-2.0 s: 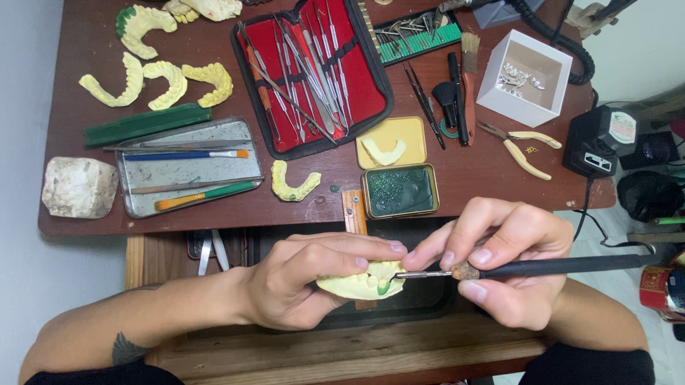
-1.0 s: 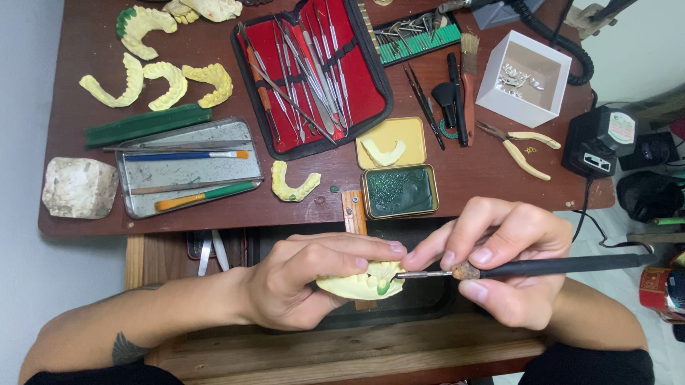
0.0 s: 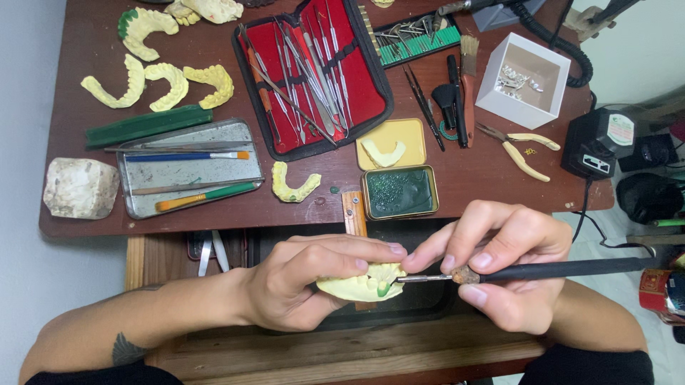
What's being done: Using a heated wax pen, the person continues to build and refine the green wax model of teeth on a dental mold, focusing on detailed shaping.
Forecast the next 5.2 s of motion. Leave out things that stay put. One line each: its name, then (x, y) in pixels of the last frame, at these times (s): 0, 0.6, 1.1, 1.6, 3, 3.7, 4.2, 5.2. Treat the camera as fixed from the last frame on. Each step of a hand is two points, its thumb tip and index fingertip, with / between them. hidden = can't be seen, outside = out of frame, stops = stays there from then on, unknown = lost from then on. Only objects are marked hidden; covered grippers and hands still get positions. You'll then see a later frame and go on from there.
yellow dental mold with green wax tooth: (362, 283) (362, 284) (363, 277) (361, 238) (369, 206) (375, 220) stops
black heated wax pen: (533, 271) (533, 272) (547, 252) (507, 191) (484, 195) stops
left hand: (362, 296)/(357, 269) (364, 298)/(358, 268) (370, 297)/(369, 264) (345, 237)/(354, 208) (371, 244)/(370, 165) (375, 253)/(384, 186) stops
right hand: (468, 282)/(484, 269) (467, 285)/(484, 269) (491, 262)/(513, 239) (456, 192)/(468, 176) (426, 188)/(439, 183) stops

